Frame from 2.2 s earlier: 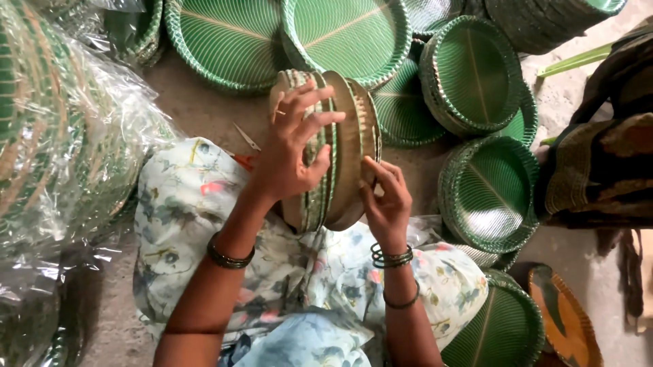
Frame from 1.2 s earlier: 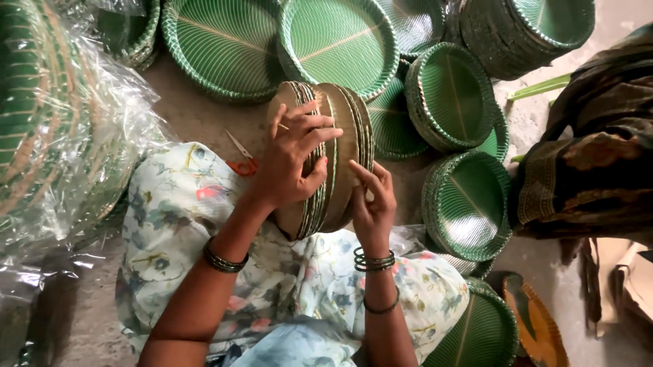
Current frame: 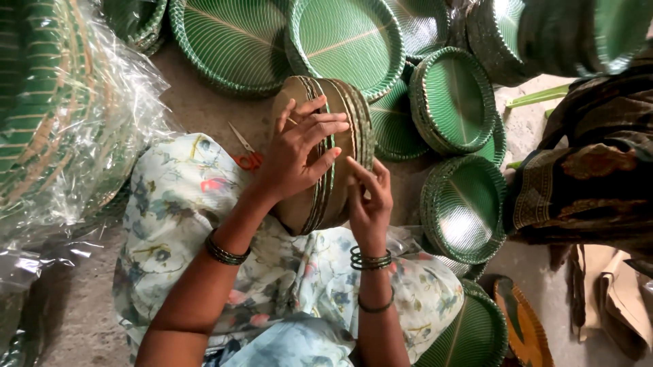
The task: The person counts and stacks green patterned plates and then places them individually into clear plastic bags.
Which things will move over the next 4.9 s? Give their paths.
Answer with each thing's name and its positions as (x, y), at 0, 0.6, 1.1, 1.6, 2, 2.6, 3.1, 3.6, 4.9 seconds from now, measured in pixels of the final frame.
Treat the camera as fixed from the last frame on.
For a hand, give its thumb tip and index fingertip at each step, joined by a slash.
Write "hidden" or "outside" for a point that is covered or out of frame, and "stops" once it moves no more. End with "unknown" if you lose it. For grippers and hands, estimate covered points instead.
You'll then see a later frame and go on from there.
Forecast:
stack of green leaf-pattern plates: (324, 153) (321, 152) (323, 153) (320, 152) (320, 150) (338, 150) (343, 164) (311, 215) (311, 215)
single green leaf-pattern plate: hidden hidden hidden hidden hidden (284, 139) (239, 101) (433, 210) hidden
left hand: (338, 150)/(344, 127) (330, 143)/(347, 119) (327, 143)/(341, 130) (327, 139)/(342, 126) (330, 138)/(343, 116) (302, 173)/(310, 131) (193, 222)/(190, 160) unknown
right hand: (357, 183)/(354, 159) (336, 184)/(345, 159) (355, 178)/(355, 157) (343, 178)/(344, 158) (347, 179)/(348, 153) (330, 181)/(367, 151) (335, 211)/(339, 186) (463, 294)/(455, 273) (410, 229)/(407, 208)

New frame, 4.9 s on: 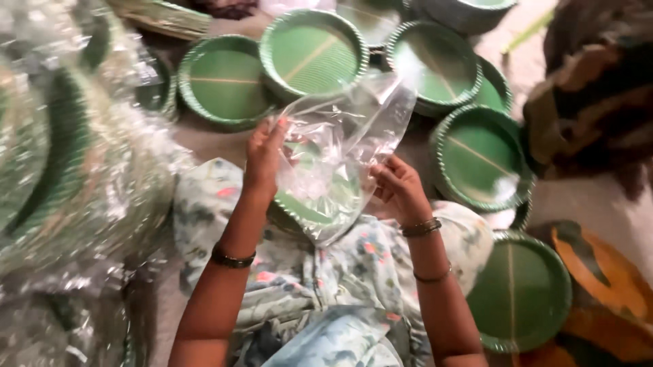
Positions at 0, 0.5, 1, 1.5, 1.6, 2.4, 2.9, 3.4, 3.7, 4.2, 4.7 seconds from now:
clear plastic bag: (342, 153) (300, 187) (246, 145) (266, 148) (276, 147) (269, 185) (284, 175) (249, 183) (200, 218) (250, 210) (239, 224)
left hand: (282, 120)/(288, 121) (215, 188)/(210, 163) (232, 176)/(191, 150) (266, 197)/(258, 185) (265, 199)/(259, 194) (185, 185)/(192, 191) (117, 176)/(134, 183) (110, 185)/(117, 189) (57, 286)/(52, 284) (165, 254)/(158, 254) (175, 251)/(168, 252)
right hand: (379, 169)/(374, 154) (387, 148)/(381, 142) (245, 201)/(235, 176) (266, 205)/(266, 178) (271, 205)/(273, 179) (328, 166)/(325, 158) (437, 150)/(440, 147) (371, 200)/(377, 198) (409, 202)/(415, 202) (390, 216)/(394, 214) (377, 222)/(394, 216)

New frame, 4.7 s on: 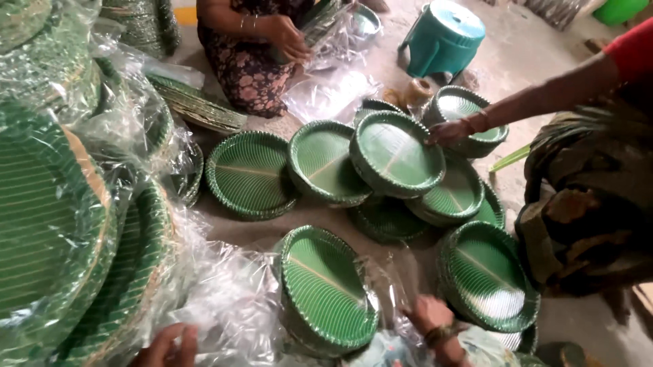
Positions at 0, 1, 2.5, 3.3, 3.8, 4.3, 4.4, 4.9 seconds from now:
stack of green leaf-pattern plates: (326, 291) (505, 327) outside outside outside outside outside outside
clear plastic bag: (260, 301) (278, 218) (445, 297) (430, 315) (453, 336) (453, 337) (465, 331) (427, 310)
left hand: (195, 329)/(186, 329) (275, 207)/(269, 206) (413, 280)/(409, 272) (378, 277)/(377, 271) (387, 306)/(386, 299) (398, 306)/(409, 283) (412, 287)/(438, 277) (374, 290)/(369, 282)
right hand: (394, 304)/(409, 299) outside (494, 349)/(509, 343) outside unknown

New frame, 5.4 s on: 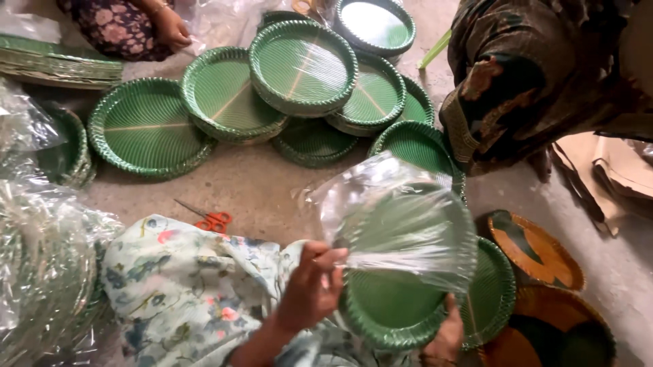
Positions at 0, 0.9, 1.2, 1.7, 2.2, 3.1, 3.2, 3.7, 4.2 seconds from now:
stack of green leaf-pattern plates: (406, 267) (303, 190) (281, 236) (240, 210) (278, 141) hidden hidden hidden hidden
clear plastic bag: (393, 219) (283, 178) (279, 215) (240, 205) (267, 123) hidden hidden hidden hidden
clear plastic bag: (297, 212) (297, 212) (297, 212) (297, 212) (297, 212) (297, 212) (297, 212) (319, 195) (240, 147)
left hand: (335, 268)/(337, 250) (283, 258)/(255, 225) (261, 278)/(250, 255) (217, 258)/(226, 255) (225, 201)/(228, 198) (256, 201)/(261, 200) (265, 207)/(269, 206) (346, 236)/(340, 239) (253, 189)/(243, 169)
right hand: (450, 294)/(428, 282) (348, 241)/(340, 232) (366, 216)/(360, 208) (365, 214)/(357, 210) (342, 191)/(339, 198) (360, 42)/(362, 48) (352, 44)/(351, 52) (354, 205)/(362, 190) (330, 185)/(312, 183)

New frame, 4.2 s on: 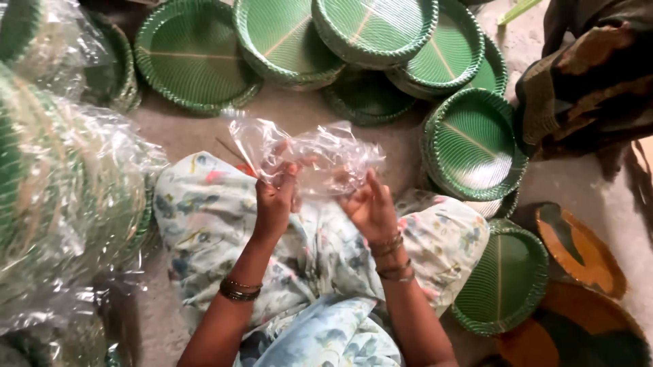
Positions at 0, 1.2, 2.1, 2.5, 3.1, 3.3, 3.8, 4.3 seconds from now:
clear plastic bag: (311, 158) (262, 146) (396, 137) (419, 143) (419, 185) (431, 196) (412, 198) (401, 212)
stack of green leaf-pattern plates: (374, 18) (364, 4) (395, 269) (395, 269) (395, 269) (390, 263) (382, 272) (375, 253)
left hand: (293, 167)/(285, 143) (251, 147)/(236, 148) (453, 200)/(423, 186) (332, 149)/(329, 147) (346, 185)/(347, 185) (346, 185)/(341, 191) (345, 188)/(339, 183) (309, 211)/(308, 208)
right hand: (371, 176)/(352, 169) (389, 48)/(377, 60) (445, 211)/(492, 166) (469, 209)/(469, 196) (465, 248)/(462, 242) (465, 255)/(473, 260) (459, 237)/(466, 250) (444, 334)/(455, 342)

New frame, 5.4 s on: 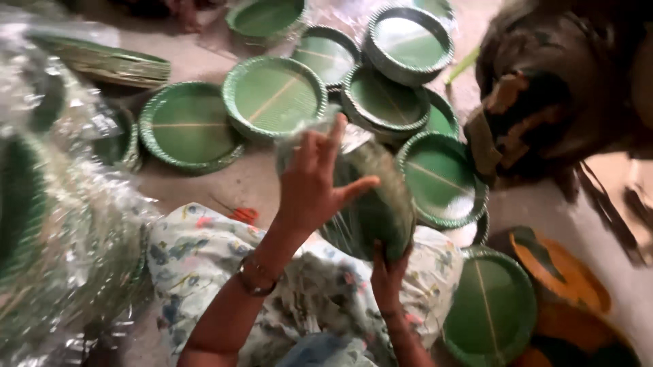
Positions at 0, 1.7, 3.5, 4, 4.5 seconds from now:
clear plastic bag: (352, 183) (364, 27) hidden hidden outside
stack of green leaf-pattern plates: (357, 194) (373, 46) hidden hidden outside
bundle of clear plastic bags: (253, 16) (253, 16) (253, 16) (253, 16) (212, 45)
left hand: (374, 181)/(333, 118) (324, 216)/(321, 213) unknown
right hand: (377, 241)/(395, 227) (386, 138)/(396, 121) (275, 193)/(275, 174) (267, 191)/(268, 173) (280, 180)/(286, 163)

